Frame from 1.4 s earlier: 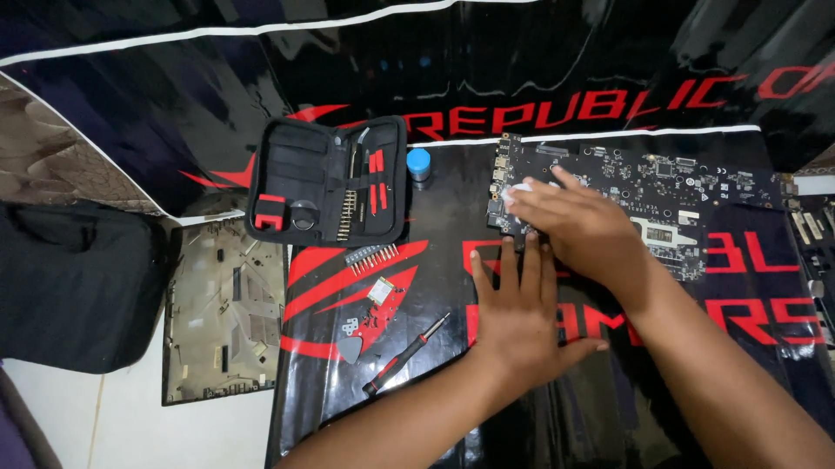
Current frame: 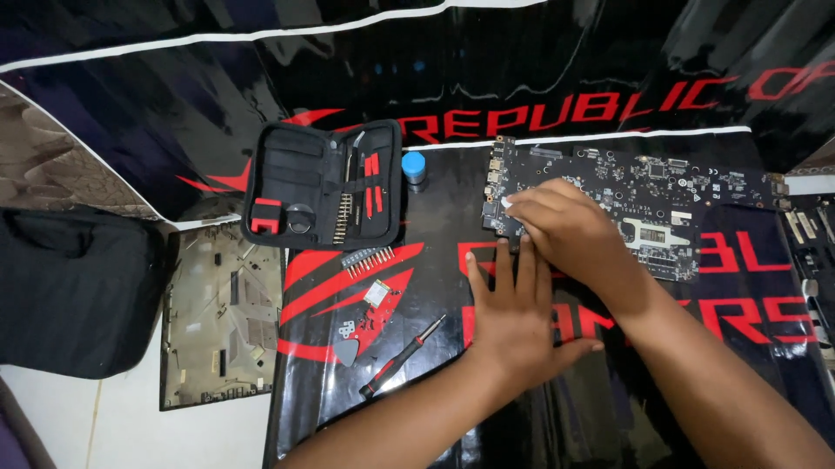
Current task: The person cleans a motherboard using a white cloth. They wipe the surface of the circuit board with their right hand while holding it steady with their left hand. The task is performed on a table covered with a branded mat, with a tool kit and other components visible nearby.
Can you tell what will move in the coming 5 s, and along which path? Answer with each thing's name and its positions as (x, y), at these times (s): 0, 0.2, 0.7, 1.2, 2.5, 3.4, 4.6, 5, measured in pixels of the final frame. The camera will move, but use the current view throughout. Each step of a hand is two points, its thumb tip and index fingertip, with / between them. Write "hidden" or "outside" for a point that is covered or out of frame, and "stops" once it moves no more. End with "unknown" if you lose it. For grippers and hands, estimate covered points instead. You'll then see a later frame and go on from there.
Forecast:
small white cloth: (509, 203) (507, 208) (511, 207) (512, 209) (512, 201) (508, 209) (504, 210) (521, 189)
right hand: (527, 217)/(511, 212) (531, 219)/(510, 212) (529, 228)/(508, 217) (526, 232)/(511, 228) (524, 227)/(508, 216) (518, 215)/(508, 203) (528, 219)/(500, 206) (535, 194)/(526, 191)

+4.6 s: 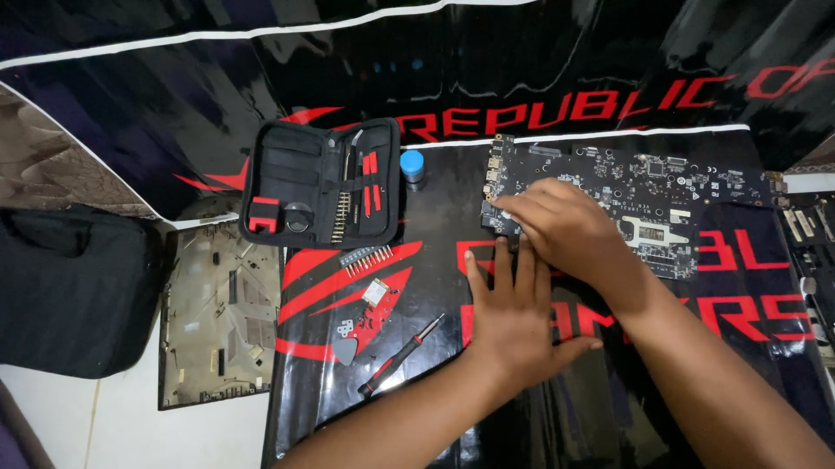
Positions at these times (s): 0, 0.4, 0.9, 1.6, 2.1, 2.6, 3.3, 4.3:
small white cloth: (502, 208) (520, 188) (509, 194) (512, 178) (514, 179) (513, 192) (512, 192) (519, 170)
right hand: (527, 218)/(499, 204) (534, 193)/(524, 190) (537, 213)/(509, 204) (544, 215)/(507, 187) (553, 211)/(513, 174) (550, 218)/(513, 187) (543, 220)/(511, 194) (557, 208)/(516, 175)

